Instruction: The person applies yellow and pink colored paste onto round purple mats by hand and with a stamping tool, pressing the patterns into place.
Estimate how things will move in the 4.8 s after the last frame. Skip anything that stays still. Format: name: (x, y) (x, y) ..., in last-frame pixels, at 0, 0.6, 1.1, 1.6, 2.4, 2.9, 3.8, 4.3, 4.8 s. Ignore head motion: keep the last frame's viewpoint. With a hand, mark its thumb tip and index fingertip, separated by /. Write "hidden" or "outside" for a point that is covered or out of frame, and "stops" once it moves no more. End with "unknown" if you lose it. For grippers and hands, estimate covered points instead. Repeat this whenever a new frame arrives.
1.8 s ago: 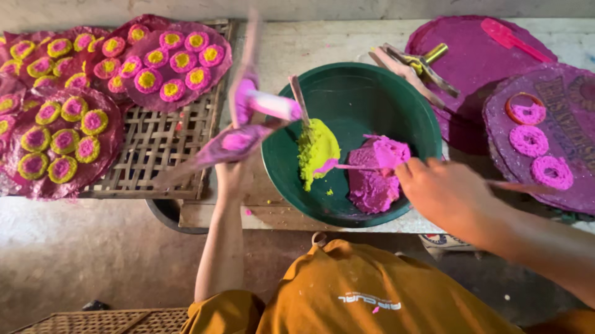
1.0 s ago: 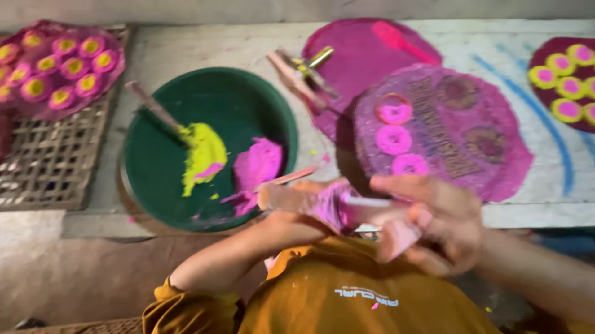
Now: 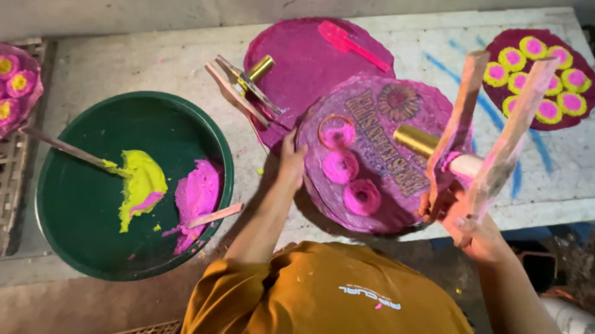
wooden dough press with brass tube and pink paste: (460, 160) (364, 159) (356, 146) (346, 150) (459, 165) (489, 179) (423, 174) (354, 153) (349, 152)
orange ring mold: (337, 132) (337, 132) (337, 132) (337, 132) (326, 162) (344, 119) (328, 164) (326, 169) (326, 169)
round purple mat with sunflower print: (381, 153) (376, 167) stops
left hand: (308, 150)/(299, 133) (288, 92)/(324, 86) (294, 89)/(307, 96) (281, 95)/(296, 103) (330, 187)/(330, 136) (334, 128)/(322, 95) (327, 180)/(325, 161) (280, 97)/(301, 106) (279, 105)/(296, 114)
right hand: (462, 228)/(438, 192) (417, 174)/(401, 201) (387, 165)/(391, 190) (375, 168)/(383, 202) (495, 195)/(435, 190) (516, 221)/(447, 206) (454, 206)/(404, 197) (387, 160)/(388, 199) (373, 158)/(386, 191)

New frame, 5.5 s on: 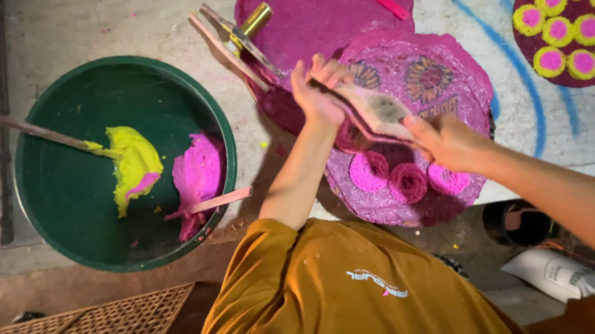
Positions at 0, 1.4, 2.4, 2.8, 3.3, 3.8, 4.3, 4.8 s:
wooden dough press with brass tube and pink paste: (379, 115) (475, 123) (485, 134) (486, 131) (520, 153) (503, 108) (310, 297) outside
orange ring mold: (351, 135) (350, 134) (351, 132) (350, 132) (379, 89) stops
left hand: (296, 56)/(314, 68) (345, 159)/(350, 99) (351, 147)/(367, 117) (343, 156)/(351, 99) (446, 165)/(444, 106) (404, 216)/(382, 169) (308, 278)/(305, 248) outside/(154, 333)
right hand: (406, 119)/(419, 152) (499, 167)/(447, 167) (501, 177)/(449, 169) (500, 177)/(452, 171) (524, 194)/(471, 184) (518, 158)/(454, 145) (345, 285)/(319, 245) outside

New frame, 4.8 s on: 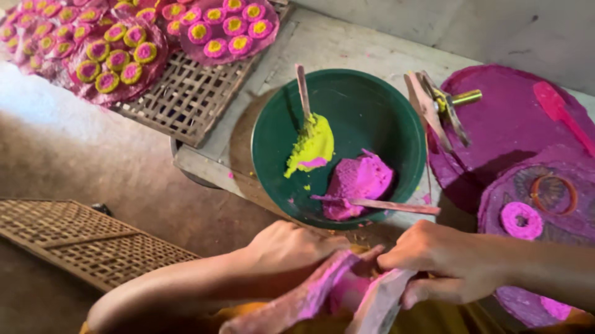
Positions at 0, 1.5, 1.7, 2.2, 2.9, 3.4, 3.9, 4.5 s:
wooden dough press with brass tube and pink paste: (346, 292) (337, 159) (304, 149) (268, 162) (268, 157) (308, 169) (299, 146) (313, 142)
wooden spatula with pink paste: (390, 206) (390, 206) (390, 206) (384, 173) (370, 226) (394, 175) (365, 162) (393, 159)
left hand: (329, 268)/(339, 250) (316, 195)/(330, 178) (302, 180)/(303, 166) (288, 177)/(273, 163) (288, 170)/(274, 158) (316, 190)/(316, 149) (311, 172)/(303, 140) (321, 161)/(310, 115)
right hand: (411, 306)/(410, 283) (396, 156)/(346, 156) (392, 182)/(371, 168) (410, 190)/(390, 178) (385, 235)/(364, 225) (403, 180)/(397, 177) (390, 182)/(377, 169) (371, 172)/(369, 163)

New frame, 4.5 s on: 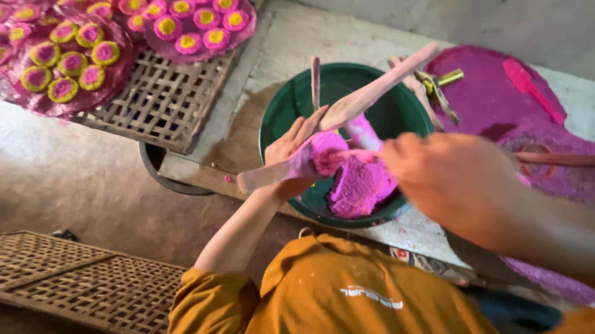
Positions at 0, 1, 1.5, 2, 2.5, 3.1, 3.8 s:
wooden dough press with brass tube and pink paste: (325, 139) (299, 117) (288, 100) (277, 89) (474, 193) (592, 270) (578, 247)
wooden spatula with pink paste: (437, 158) (414, 155) (357, 173) (370, 171) (389, 179) (418, 192) (418, 192)
round purple mat with sunflower print: (549, 209) (549, 209) (549, 209) (549, 209) (549, 209) (549, 209) (464, 201)
left hand: (336, 159)/(319, 109) (316, 137)/(290, 100) (310, 117)/(293, 79) (295, 114)/(275, 86) (419, 226)/(432, 205) (560, 273)/(560, 250) (451, 140)/(442, 129)
right hand: (408, 171)/(402, 161) (394, 165)/(387, 153) (372, 181)/(360, 155) (379, 185)/(371, 165) (586, 181)/(564, 111) outside (586, 316)/(561, 262)

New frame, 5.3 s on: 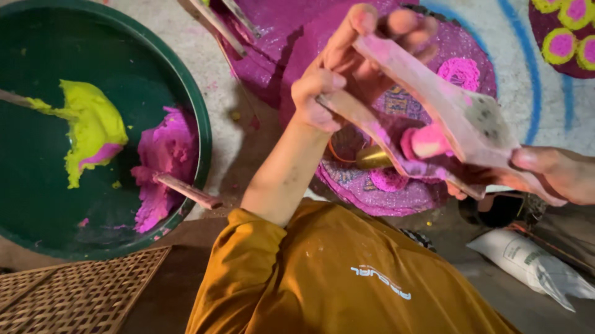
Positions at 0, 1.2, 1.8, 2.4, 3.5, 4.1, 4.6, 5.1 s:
wooden dough press with brass tube and pink paste: (437, 130) (385, 102) (432, 78) (531, 103) (378, 59) (375, 44) (425, 16) (510, 51)
orange ring mold: (350, 145) (350, 145) (350, 145) (370, 119) (356, 81) (356, 81) (356, 81) (365, 83)
left hand: (342, 82)/(365, 38) (287, 18)/(310, 20) (341, 64)/(348, 30) (360, 146)/(352, 71) outside outside outside (367, 107)/(356, 44)
right hand: (509, 155)/(454, 167) (442, 129)/(420, 164) (492, 122)/(444, 139) outside/(490, 141) (420, 68)/(426, 123) (415, 65)/(420, 103) (479, 45)/(465, 82) (561, 106)/(486, 111)

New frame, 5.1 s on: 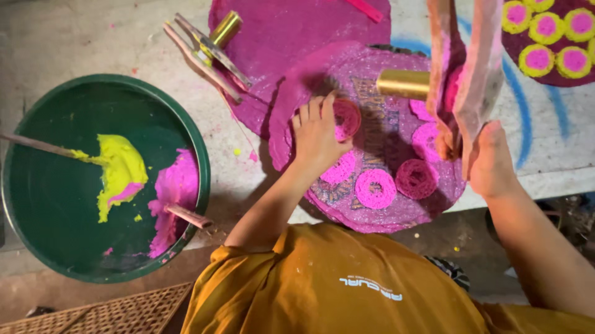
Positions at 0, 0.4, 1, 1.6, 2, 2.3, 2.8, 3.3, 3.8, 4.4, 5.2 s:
wooden dough press with brass tube and pink paste: (456, 85) (535, 117) (424, 138) (393, 122) (389, 104) (398, 120) (497, 117) (530, 152) (554, 168) (437, 193) outside
orange ring mold: (340, 120) (389, 130) (377, 141) (377, 141) (377, 141) (377, 141) (380, 142) (386, 137) (388, 132) (385, 95) (385, 95)
left hand: (350, 140)/(332, 90) (391, 154)/(384, 117) (359, 71)/(383, 63) (319, 73)/(328, 84) (321, 50)/(329, 63) (331, 62)/(336, 77) (357, 146)/(373, 122) (354, 149)/(381, 120) (377, 151)/(403, 94) (425, 238)/(469, 192) (249, 332)/(250, 304)
right hand: (503, 128)/(450, 137) (580, 171)/(495, 155) (471, 144)/(455, 184) (429, 121)/(443, 158) (425, 111)/(424, 126) (434, 119)/(434, 142) (547, 153)/(495, 172) (558, 201)/(499, 193) (567, 214)/(507, 212) (498, 256)/(489, 227) outside

